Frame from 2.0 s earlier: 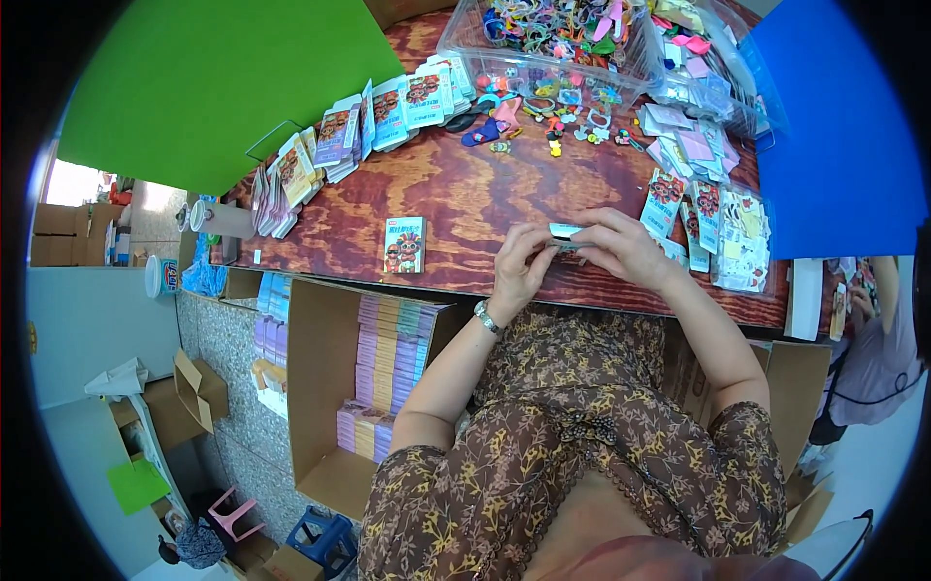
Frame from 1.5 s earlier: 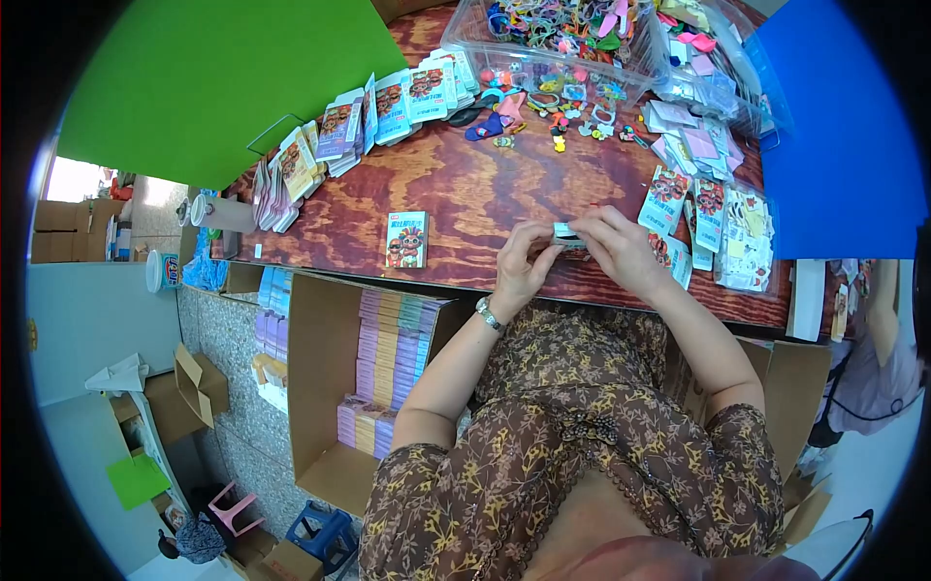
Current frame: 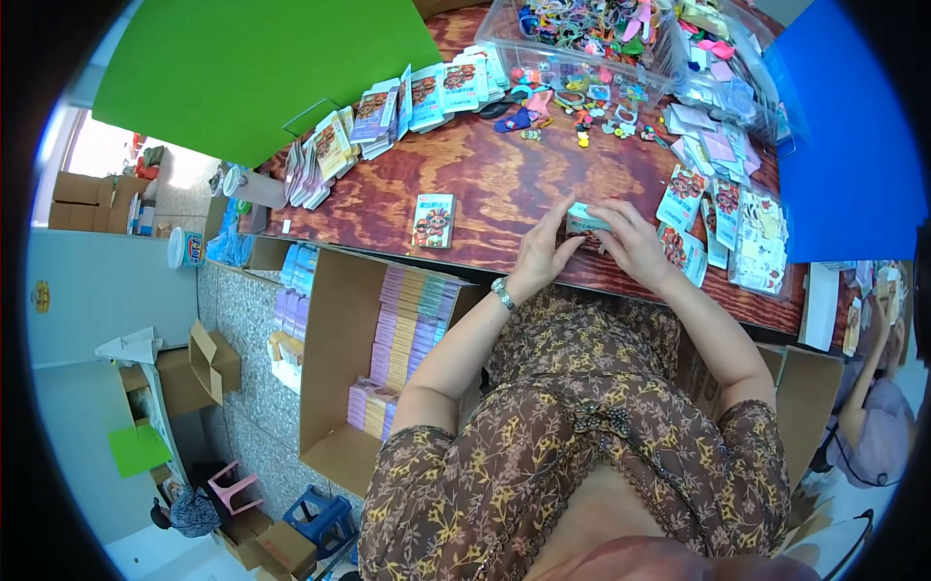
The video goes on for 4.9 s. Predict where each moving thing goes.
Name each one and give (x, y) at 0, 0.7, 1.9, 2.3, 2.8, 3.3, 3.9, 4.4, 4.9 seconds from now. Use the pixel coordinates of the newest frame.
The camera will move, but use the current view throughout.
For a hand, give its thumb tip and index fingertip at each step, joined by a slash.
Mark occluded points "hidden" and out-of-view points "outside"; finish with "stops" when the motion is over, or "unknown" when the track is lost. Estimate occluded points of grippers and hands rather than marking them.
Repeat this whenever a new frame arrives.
light blue cartoon box: (588, 222) (454, 225) stops
light blue cartoon box: (681, 196) (681, 202) (597, 198) (593, 201) (583, 197) (588, 203) (546, 201) stops
pink card packet: hidden hidden hidden hidden (684, 136) (600, 198) (551, 203) stops
pink toy trinket: (538, 105) (538, 105) (538, 105) (538, 105) (538, 105) (538, 105) (538, 105) (561, 113) (554, 117)
left hand: (575, 237)/(570, 198) (523, 214)/(517, 185) (606, 233)/(586, 191) (600, 229)/(572, 191) (592, 223)/(565, 190) (588, 227)/(564, 179) (556, 228)/(521, 189) (561, 237)/(526, 193) (564, 235)/(525, 190)
right hand: (598, 236)/(591, 209) (684, 209)/(672, 177) (687, 152)/(702, 132) (701, 149)/(703, 149) (709, 139)/(706, 131) (621, 195)/(614, 179) (547, 141)/(539, 125) (560, 107)/(557, 102) (554, 112)/(554, 102)

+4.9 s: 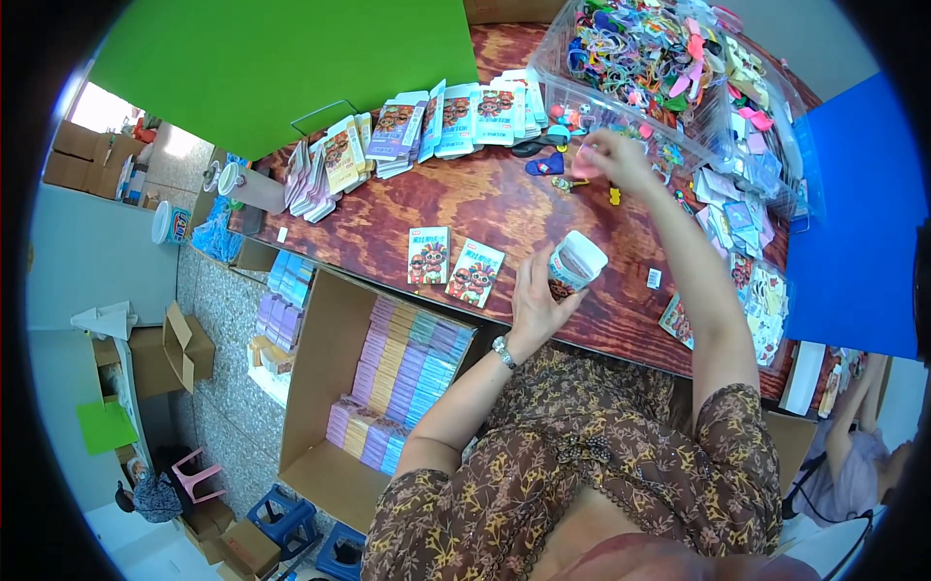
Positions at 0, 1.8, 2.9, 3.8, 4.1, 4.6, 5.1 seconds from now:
light blue cartoon box: (575, 266) (595, 272) (604, 277) (609, 280) (630, 280) (613, 280) (609, 285)
pale yellow sticker: hidden (770, 300) (767, 300) (745, 315) (705, 284) (607, 277) hidden
left hand: (581, 291)/(551, 242) (600, 296)/(583, 241) (607, 300)/(598, 246) (608, 302)/(605, 251) (621, 302)/(619, 251) (615, 298)/(596, 246) (600, 307)/(604, 279)
right hand: (587, 157)/(588, 145) (765, 306)/(773, 297) (756, 299)/(757, 300) (748, 314)/(752, 311) (711, 293)/(714, 291) (637, 291)/(642, 270) (627, 300)/(625, 283)

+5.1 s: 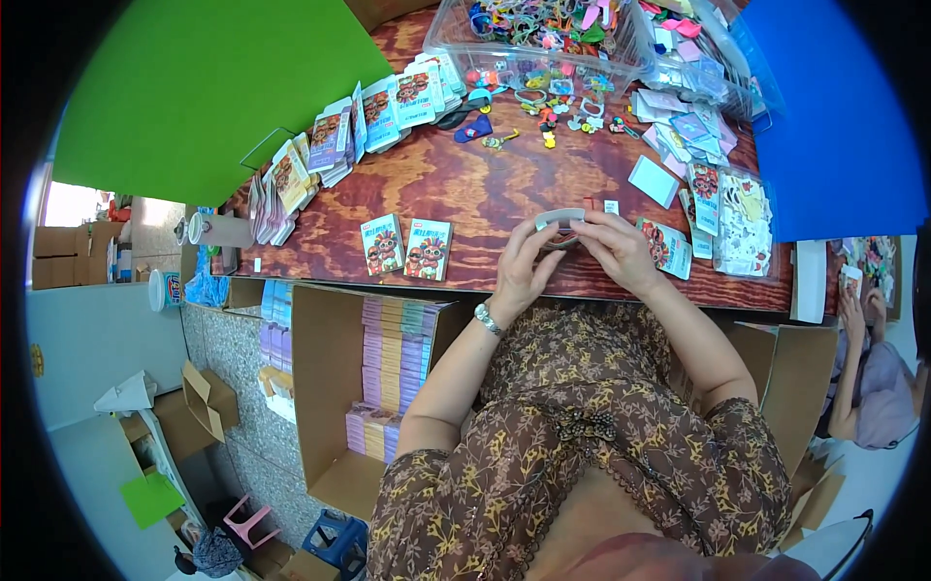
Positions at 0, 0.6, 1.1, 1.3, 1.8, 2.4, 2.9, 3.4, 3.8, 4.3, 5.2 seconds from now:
light blue cartoon box: (560, 228) (566, 232) (564, 233) (561, 234) (561, 239) (560, 237) (562, 236) (557, 236) (507, 248) (457, 254) (464, 253)
light blue cartoon box: (665, 248) (665, 248) (665, 248) (665, 248) (665, 248) (665, 248) (665, 248) (665, 248) (665, 248) (654, 253) (594, 274)
left hand: (560, 253)/(553, 224) (552, 245)/(549, 229) (552, 247)/(548, 235) (551, 247)/(546, 235) (553, 250)/(553, 237) (551, 249)/(551, 236) (555, 249)/(552, 236) (556, 248)/(555, 233) (492, 233)/(481, 211) (516, 254)/(513, 232) (582, 284)/(602, 226)
right hand: (583, 239)/(576, 222) (584, 229)/(578, 214) (577, 230)/(569, 221) (579, 232)/(569, 222) (585, 248)/(573, 239) (592, 248)/(578, 231) (593, 246)/(579, 230) (585, 240)/(579, 230) (523, 235)/(516, 218) (624, 259)/(606, 209) (582, 212)/(558, 232)

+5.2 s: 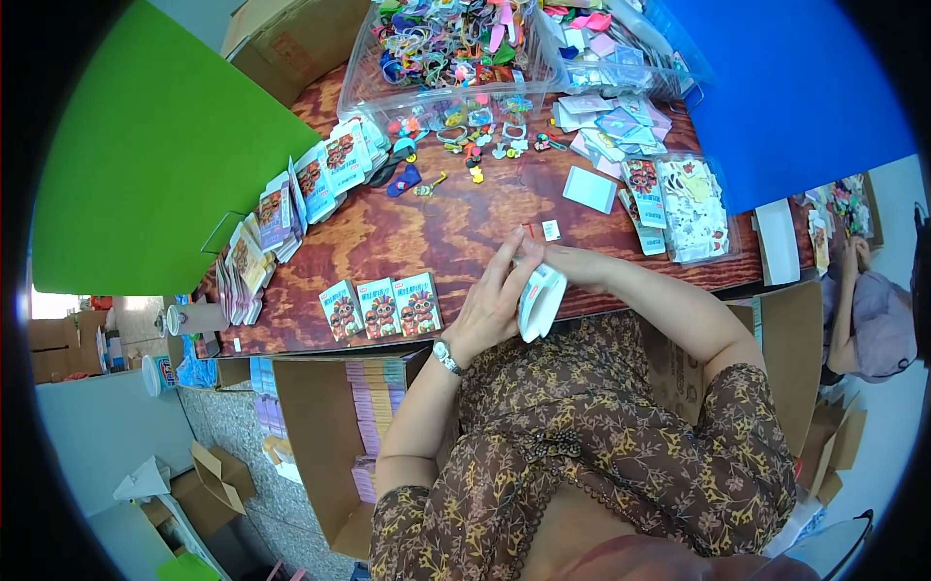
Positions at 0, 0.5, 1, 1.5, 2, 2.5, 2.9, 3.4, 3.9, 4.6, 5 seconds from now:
light blue cartoon box: (540, 301) (518, 288) (501, 273) (494, 267) (486, 264) (497, 275) (492, 276) (494, 278) (487, 276) stops
light blue card packet: (589, 189) (582, 189) (563, 189) (499, 259) (483, 262) hidden hidden hidden hidden hidden hidden
dark blue toy trinket: (403, 180) (403, 180) (403, 180) (403, 180) (403, 180) (400, 185) (420, 179) (446, 170) (476, 162) (424, 180) (428, 186)
left hand: (535, 310)/(538, 252) (545, 315)/(502, 261) (540, 297)/(489, 253) (529, 276)/(483, 260) (508, 276)/(470, 253) (516, 290)/(478, 257) (515, 291)/(476, 258) (515, 292)/(478, 259) (514, 289)/(473, 258) stops
right hand: (520, 241)/(505, 262) (576, 200)/(563, 164) (567, 181)/(566, 163) (538, 240)/(532, 233) (517, 267)/(500, 257) (425, 193)/(396, 180) (447, 188)/(422, 181) (457, 169)/(438, 154) (484, 159)/(477, 153) (436, 192)/(439, 172) (439, 192)/(441, 179)

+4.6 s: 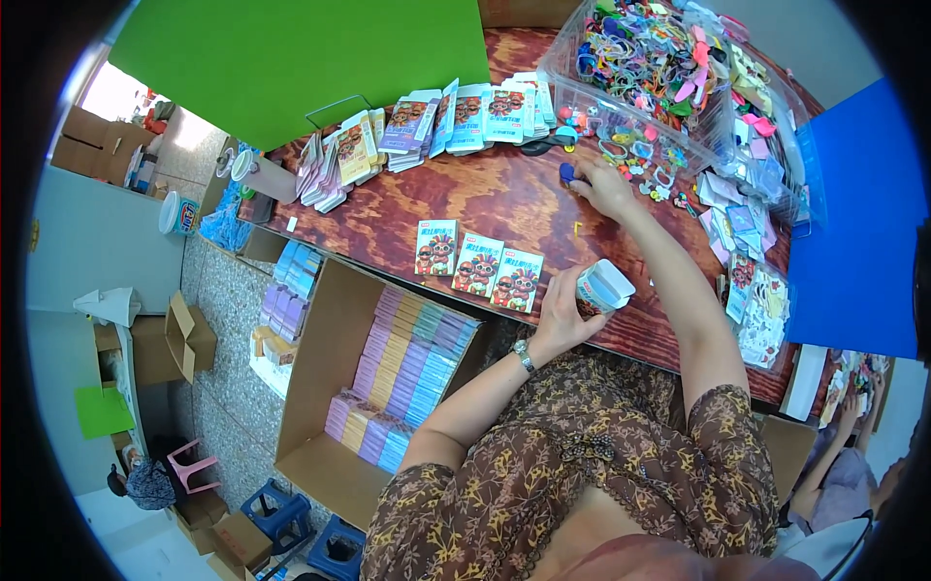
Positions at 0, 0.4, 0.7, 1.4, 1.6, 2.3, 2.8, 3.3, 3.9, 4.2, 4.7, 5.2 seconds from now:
light blue cartoon box: (602, 289) (601, 286) (599, 289) (587, 271) (616, 286) (621, 296) (622, 297) (621, 298) (618, 295) (621, 296) (622, 297) (628, 298)
dark blue toy trinket: (567, 173) (567, 180) (577, 185) hidden hidden (639, 298) (639, 298) (638, 299) (636, 296) (639, 298) stops
pale yellow sticker: hidden hidden hidden hidden hidden hidden hidden hidden (762, 327) (750, 342) (758, 340) (774, 334)
left hand: (606, 310)/(588, 266) (606, 308)/(584, 264) (604, 309)/(581, 268) (603, 301)/(588, 260) (623, 309)/(612, 261) (625, 318)/(620, 273) stops
right hand: (569, 189)/(579, 173) (571, 190)/(577, 180) (589, 185)/(586, 180) (606, 296)/(593, 271) (655, 313)/(655, 283) (759, 293)/(765, 279) (759, 294)/(762, 295) (757, 296)/(761, 298) (765, 330)/(766, 322) (748, 351)/(749, 347) (757, 342)/(758, 342) (773, 329)/(775, 330)

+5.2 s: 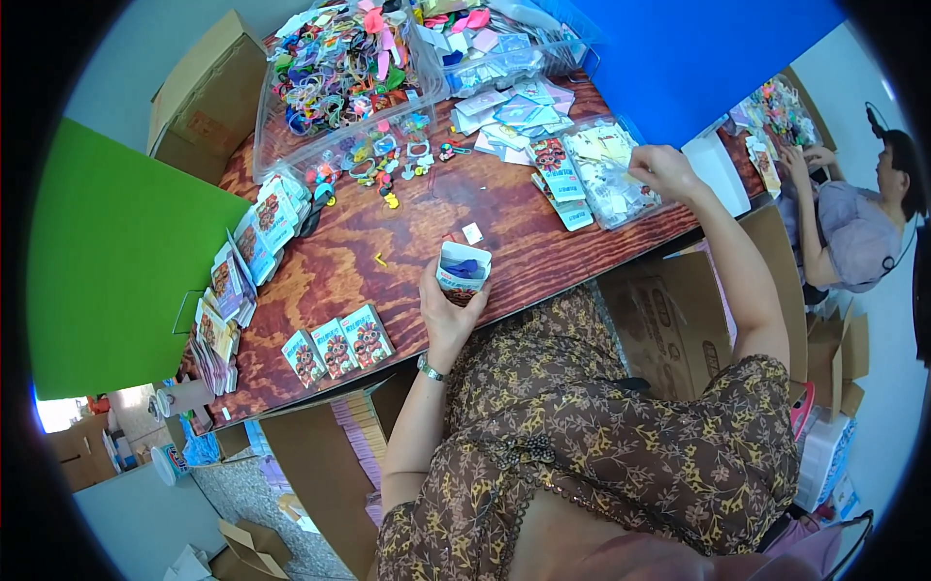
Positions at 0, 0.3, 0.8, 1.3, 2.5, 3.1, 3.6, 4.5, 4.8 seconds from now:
light blue cartoon box: (463, 272) (463, 265) (456, 267) (427, 273) (448, 285) (444, 287) (442, 294) (374, 325) (366, 329)
flat light blue cartoon boxes: (559, 177) (559, 177) (559, 177) (559, 177) (559, 177) (559, 177) (559, 177) (562, 185) (477, 214)
pale yellow sticker: (636, 173) (612, 164) (463, 257) (437, 266) hidden hidden hidden hidden hidden
left hand: (482, 287)/(441, 258) (482, 280)/(442, 252) (476, 280)/(437, 251) (466, 274)/(398, 255) (450, 303)/(442, 291) (445, 297)/(435, 288) (449, 300)/(432, 287) (362, 317)/(342, 297) (477, 290)/(432, 237)
right hand: (631, 170)/(635, 168) (615, 161)/(620, 164) (472, 254)/(474, 245) (466, 252)/(444, 237) (467, 270)/(450, 259) (461, 280)/(448, 271) (475, 291)/(452, 288) (579, 197)/(554, 161) (518, 210)/(498, 191)

